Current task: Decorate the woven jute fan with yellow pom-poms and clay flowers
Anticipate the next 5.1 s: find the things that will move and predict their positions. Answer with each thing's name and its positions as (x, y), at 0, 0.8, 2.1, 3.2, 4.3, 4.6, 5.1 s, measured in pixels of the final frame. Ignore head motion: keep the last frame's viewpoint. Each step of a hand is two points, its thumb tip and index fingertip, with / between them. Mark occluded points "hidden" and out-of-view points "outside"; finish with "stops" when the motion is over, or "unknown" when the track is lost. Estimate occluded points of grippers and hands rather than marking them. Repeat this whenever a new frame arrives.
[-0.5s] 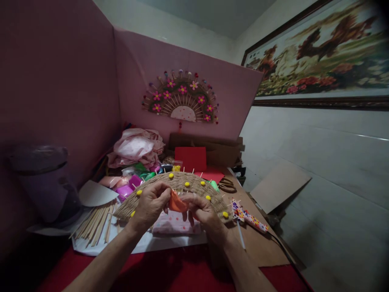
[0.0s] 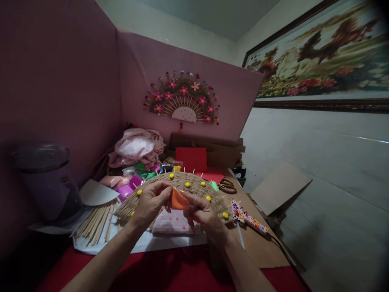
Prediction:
right hand: (187, 208)/(179, 192) (192, 215)/(178, 200) (188, 219)/(176, 194) (187, 226)/(172, 195) (188, 219)/(174, 195) (189, 212)/(178, 199) (187, 216)/(176, 196)

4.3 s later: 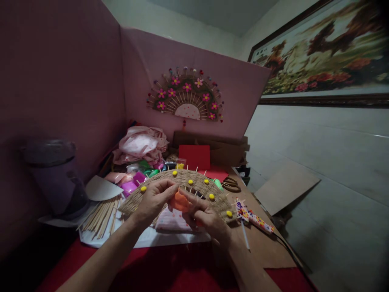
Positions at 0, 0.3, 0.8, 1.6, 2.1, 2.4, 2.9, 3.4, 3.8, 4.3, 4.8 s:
orange clay in clear plastic wrapper: (181, 201) (183, 200) (182, 200) (179, 197) (180, 201) (181, 199) (180, 202) (180, 198) (179, 198) (179, 200) (186, 191)
left hand: (181, 186)/(179, 193) (179, 183)/(177, 192) (180, 183)/(177, 191) (177, 182)/(174, 190) (178, 184)/(175, 193) (176, 183)/(175, 190) (179, 184)/(176, 192) (175, 181)/(172, 189) (179, 183)/(173, 192) (178, 184)/(174, 192) (184, 190)/(183, 182)
right hand: (191, 215)/(177, 192) (192, 209)/(181, 196) (190, 212)/(179, 192) (188, 208)/(182, 196) (186, 213)/(177, 197) (187, 206)/(185, 199) (186, 216)/(176, 195) (186, 208)/(180, 196) (188, 204)/(179, 195) (184, 205)/(177, 196) (194, 192)/(185, 193)

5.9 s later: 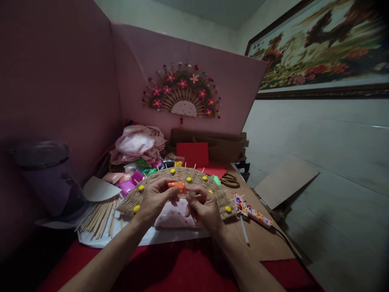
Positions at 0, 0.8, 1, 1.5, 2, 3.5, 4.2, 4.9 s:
left hand: (181, 187)/(179, 184) (182, 189)/(181, 185) (183, 191)/(183, 187) (179, 183)/(177, 184) (176, 184)/(174, 189) (166, 186)/(169, 188) (170, 182)/(171, 183) (178, 189)/(176, 178)
right hand: (186, 195)/(183, 189) (187, 195)/(185, 185) (185, 198)/(182, 186) (191, 190)/(190, 187) (189, 193)/(186, 183) (185, 201)/(181, 192) (187, 196)/(185, 204) (184, 199)/(181, 191)

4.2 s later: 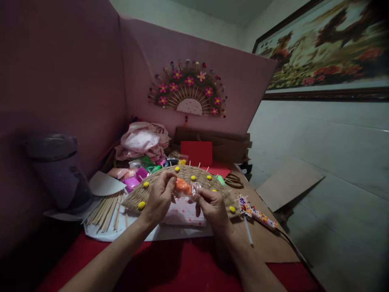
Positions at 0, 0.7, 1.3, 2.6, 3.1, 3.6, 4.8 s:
left hand: (176, 179)/(177, 180) (184, 186)/(181, 176) (182, 190)/(184, 178) (183, 185)/(184, 189) (180, 185)/(181, 189) (187, 186)/(184, 182) (187, 190)/(184, 184)
right hand: (192, 194)/(190, 202) (190, 196)/(186, 189) (191, 194)/(190, 200) (190, 194)/(188, 189) (194, 191)/(193, 192) (195, 189)/(191, 183) (193, 189)/(192, 191)

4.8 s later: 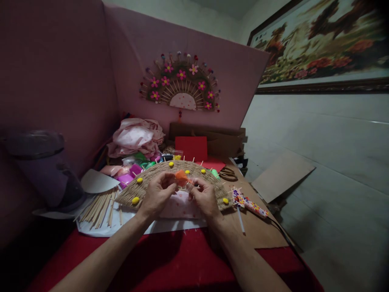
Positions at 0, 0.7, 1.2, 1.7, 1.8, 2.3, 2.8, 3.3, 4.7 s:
left hand: (179, 184)/(177, 178) (182, 189)/(174, 188) (176, 189)/(174, 189) (183, 192)/(184, 192) (181, 192)/(184, 191) (180, 189)/(181, 190) (179, 188)/(181, 185) (174, 175)/(173, 181) (175, 176)/(172, 183)

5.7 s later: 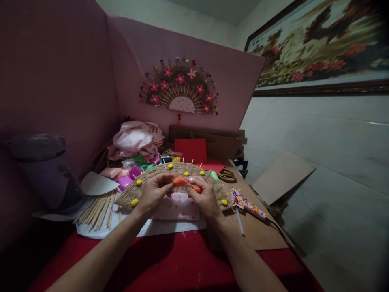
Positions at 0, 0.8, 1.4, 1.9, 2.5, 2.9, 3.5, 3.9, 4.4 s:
orange clay in clear plastic wrapper: (182, 182) (182, 182) (181, 187) (184, 185) (183, 187) (183, 183) (176, 185) (177, 187) (179, 190)
left hand: (179, 183)/(177, 178) (177, 182)/(177, 179) (181, 188)/(175, 187) (184, 191)/(183, 192) (178, 187)/(179, 192) (179, 189)/(183, 192) (174, 179)/(175, 180) (176, 181)/(175, 181) (178, 186)/(174, 186)
right hand: (187, 185)/(183, 184) (184, 186)/(183, 186) (181, 191)/(179, 187) (187, 190)/(182, 181) (183, 192)/(181, 190) (188, 194)/(178, 184) (185, 195)/(175, 184) (182, 193)/(175, 182) (178, 197)/(174, 186)

